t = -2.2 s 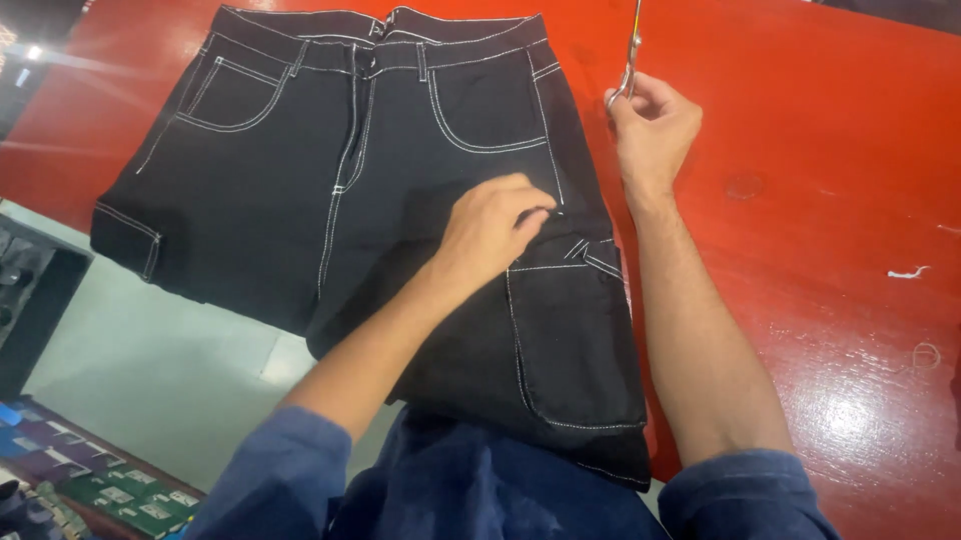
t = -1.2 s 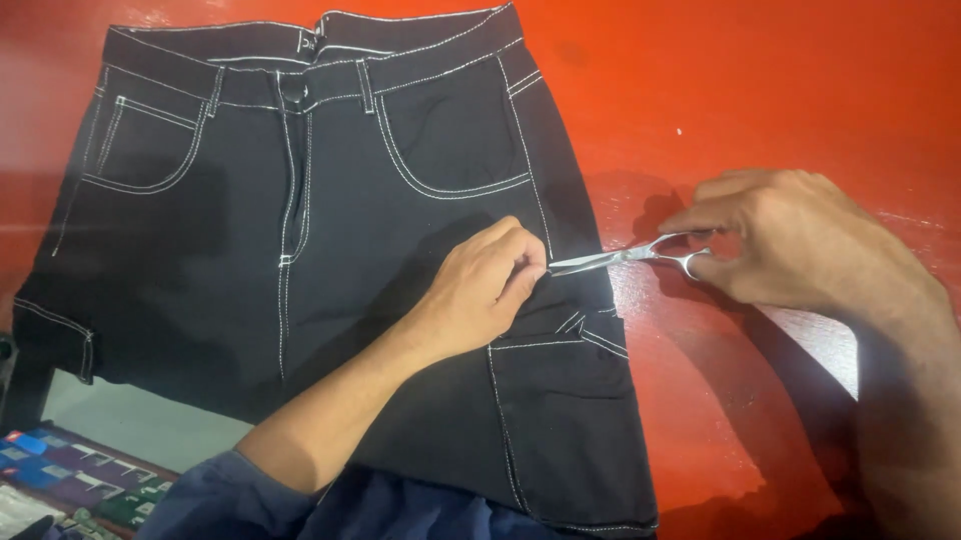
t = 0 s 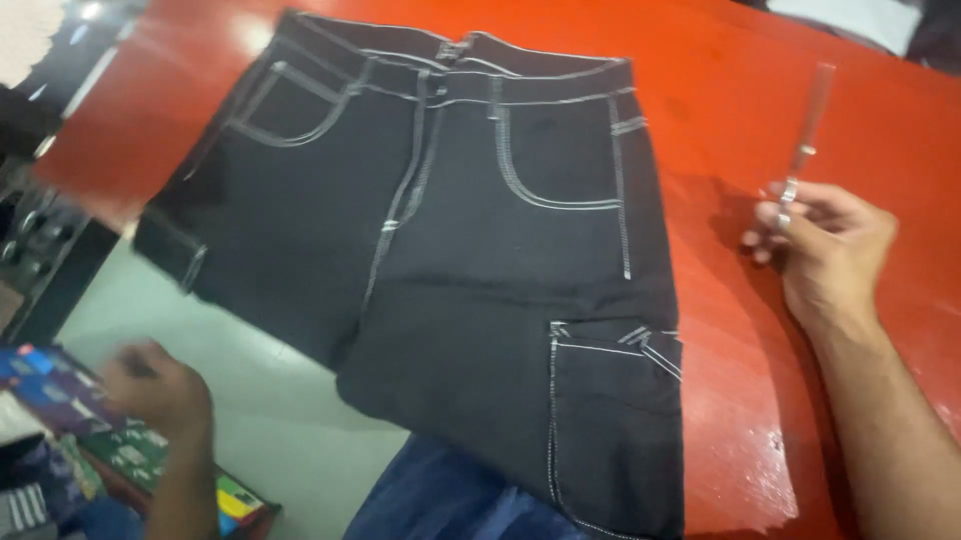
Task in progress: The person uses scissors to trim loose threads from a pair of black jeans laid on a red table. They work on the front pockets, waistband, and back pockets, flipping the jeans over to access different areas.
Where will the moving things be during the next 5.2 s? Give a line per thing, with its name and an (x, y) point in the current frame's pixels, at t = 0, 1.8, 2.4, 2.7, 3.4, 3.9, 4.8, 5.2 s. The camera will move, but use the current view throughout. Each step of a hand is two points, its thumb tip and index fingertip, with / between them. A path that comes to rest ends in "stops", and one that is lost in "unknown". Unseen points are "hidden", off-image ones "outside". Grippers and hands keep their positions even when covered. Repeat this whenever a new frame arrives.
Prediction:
black denim shorts with white stitching: (428, 247) (303, 424) (159, 503) (367, 287) (420, 254) (416, 229) stops
silver scissors: (799, 165) (368, 351) outside outside (605, 439) (619, 458) outside outside
right hand: (757, 204)/(770, 191) (334, 373)/(341, 357) outside outside (571, 448)/(605, 467) (583, 469)/(621, 480) outside outside

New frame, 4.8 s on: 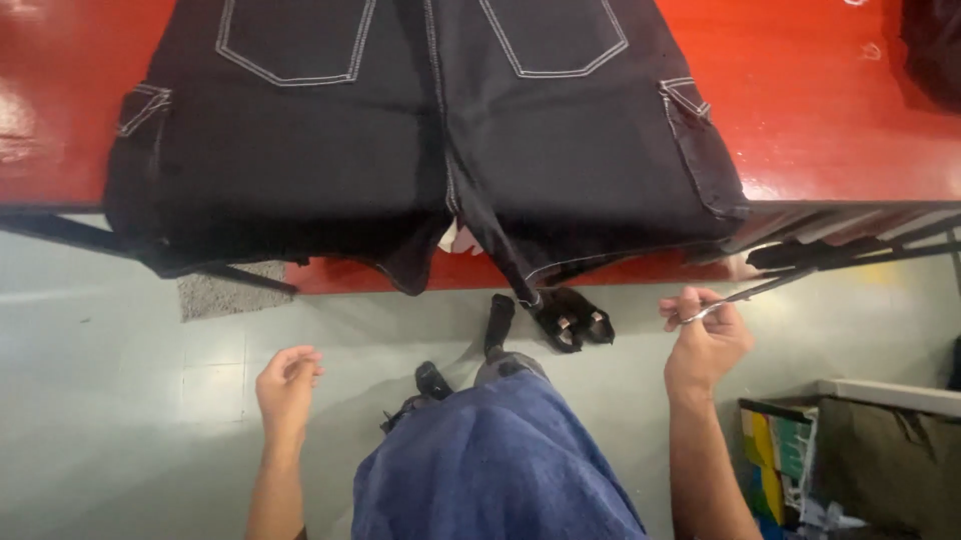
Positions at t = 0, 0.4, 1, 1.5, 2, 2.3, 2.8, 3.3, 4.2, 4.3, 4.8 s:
silver scissors: (736, 297) (742, 295) (758, 178) (753, 131) (709, 115) (708, 95) (750, 102) (718, 106) (702, 76) (702, 73) (691, 71)
left hand: (313, 366)/(313, 352) (320, 336)/(321, 326) (586, 147)/(598, 147) (658, 99)/(632, 111) (653, 80)/(649, 88) (654, 79)/(657, 84) (657, 79)/(654, 91) (664, 68)/(663, 80) (701, 22)/(690, 48) (702, 20)/(690, 48) (703, 9)/(692, 40)
right hand: (688, 285)/(690, 292) (691, 285)/(691, 288) (730, 183)/(757, 183) (742, 142)/(765, 139) (763, 113)/(754, 112) (770, 80)/(765, 94) (770, 122)/(766, 110) (740, 135)/(732, 169) (721, 103)/(702, 132) (719, 99)/(699, 130) (707, 103)/(705, 133)

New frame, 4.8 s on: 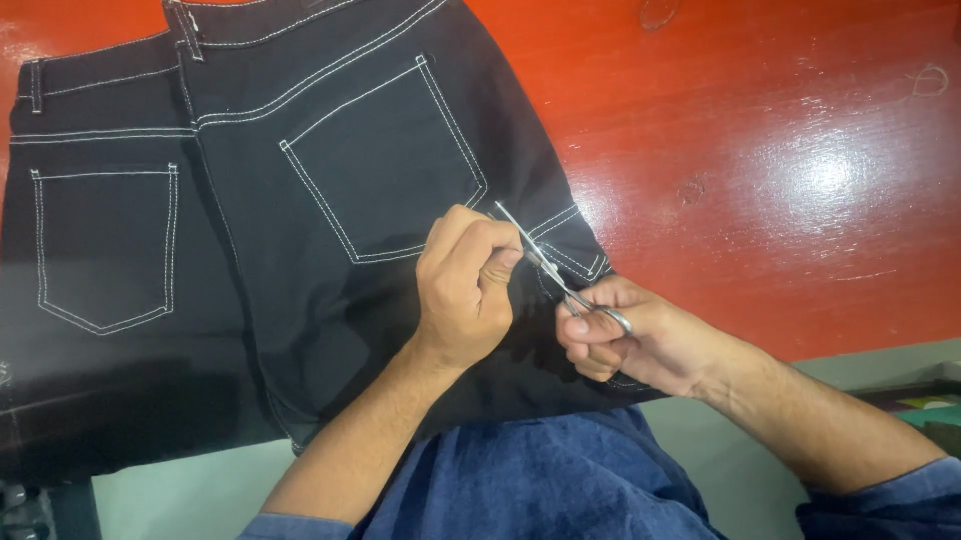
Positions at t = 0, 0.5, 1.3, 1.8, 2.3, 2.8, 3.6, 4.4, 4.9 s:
silver scissors: (550, 268) (553, 271) (557, 276) (552, 278) (542, 272) (543, 273) (542, 272) (706, 243) (708, 245)
left hand: (513, 237)/(521, 258) (513, 236)/(524, 260) (511, 242)/(522, 269) (488, 229)/(500, 256) (503, 238)/(510, 263) (501, 236)/(509, 263) (495, 237)/(503, 259) (541, 267)/(539, 267) (555, 238)/(548, 238)
right hand: (566, 327)/(572, 364) (568, 329)/(599, 363) (586, 332)/(589, 371) (579, 336)/(586, 376) (563, 329)/(587, 366) (564, 330)/(593, 363) (559, 330)/(597, 358) (670, 303)/(653, 332) (669, 307)/(650, 328)

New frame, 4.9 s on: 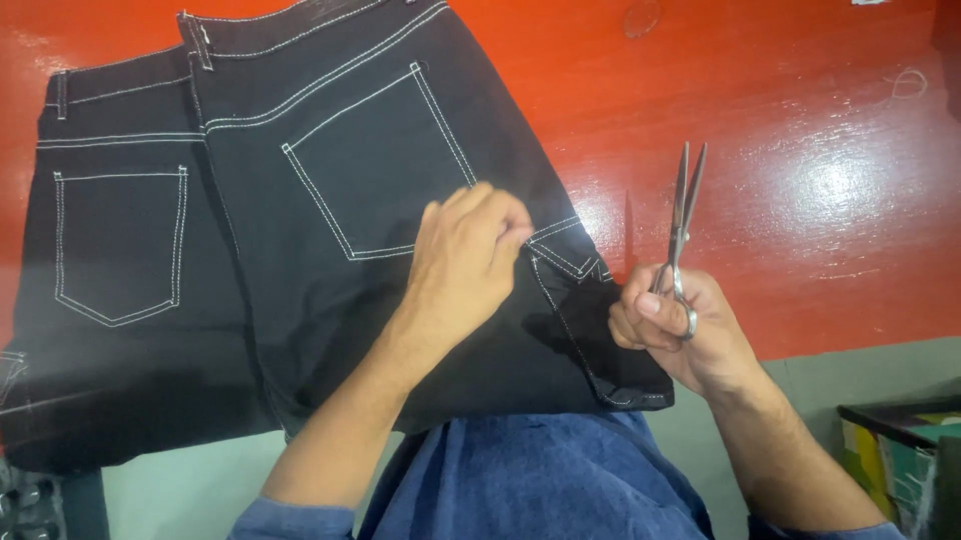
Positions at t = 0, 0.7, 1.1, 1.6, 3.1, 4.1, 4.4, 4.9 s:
silver scissors: (677, 240) (632, 293) (620, 292) (595, 273) (593, 277) (590, 272) (653, 237) (727, 232)
left hand: (533, 234)/(527, 235) (542, 272)/(527, 265) (509, 261)/(509, 276) (505, 262)/(506, 275) (502, 261)/(499, 281) (503, 266)/(503, 282) (496, 258)/(503, 266) (512, 304)/(502, 320)
right hand: (640, 300)/(624, 321) (626, 341)/(665, 315) (665, 316)/(668, 287) (708, 272)/(680, 276) (726, 311)/(653, 234) (713, 285)/(669, 273) (693, 280)/(720, 223) (706, 284)/(726, 239)

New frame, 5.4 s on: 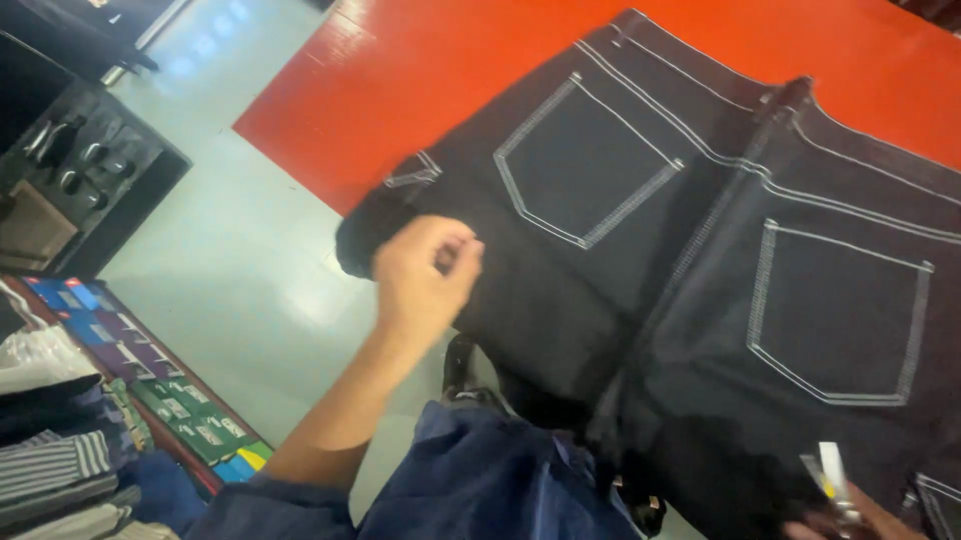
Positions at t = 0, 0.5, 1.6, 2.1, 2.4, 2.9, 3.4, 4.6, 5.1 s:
silver scissors: (807, 474) (559, 338) (490, 192) (505, 184) (538, 222) (506, 234) (507, 237) (508, 231) (485, 190)
left hand: (479, 244)/(477, 245) (414, 165)/(411, 176) (427, 155)/(420, 161) (381, 141)/(382, 133) (202, 162)/(196, 117) (427, 196)/(428, 171) (409, 162)/(421, 157) (430, 172)/(424, 174) (416, 165)/(411, 164)

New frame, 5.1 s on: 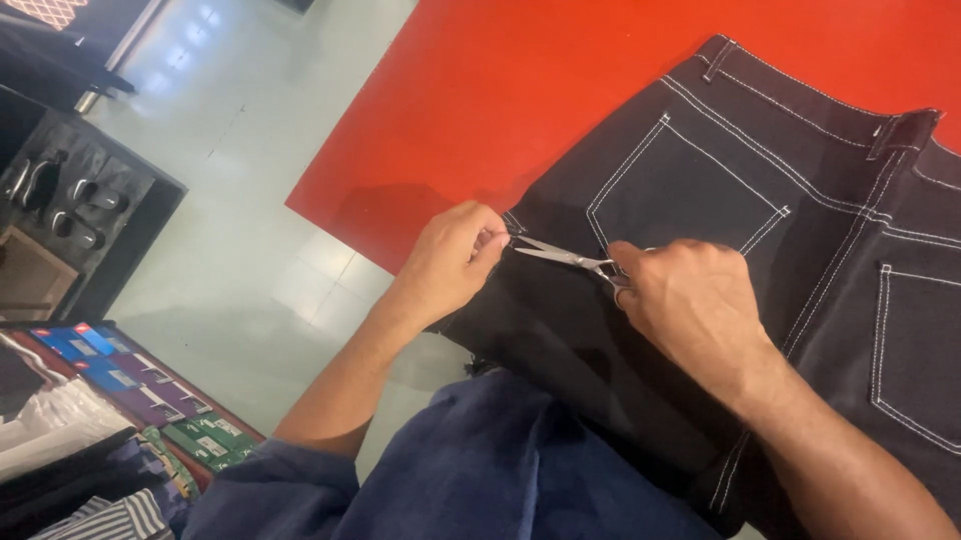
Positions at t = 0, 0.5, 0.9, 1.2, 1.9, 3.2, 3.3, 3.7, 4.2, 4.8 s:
black denim shorts with white stitching: (788, 330) (788, 330) (788, 330) (788, 330) (788, 330) (788, 330) (788, 330) (787, 309) (828, 276) (828, 276)
silver scissors: (586, 262) (563, 257) (552, 256) (629, 295) (635, 318) (907, 377) outside outside outside outside
left hand: (506, 242)/(500, 240) (504, 248)/(499, 246) (500, 246)/(497, 247) (377, 330)/(374, 341) (307, 333)/(312, 337) (895, 240)/(840, 217) (942, 191)/(893, 132) (906, 153)/(917, 124) (935, 149)/(919, 102) (941, 154)/(945, 136)
right hand: (628, 292)/(634, 278) (627, 272)/(610, 245) (615, 271)/(601, 260) (666, 321)/(658, 277) (657, 347)/(661, 308) (882, 426)/(913, 411) outside outside (953, 204)/outside (958, 207)/outside

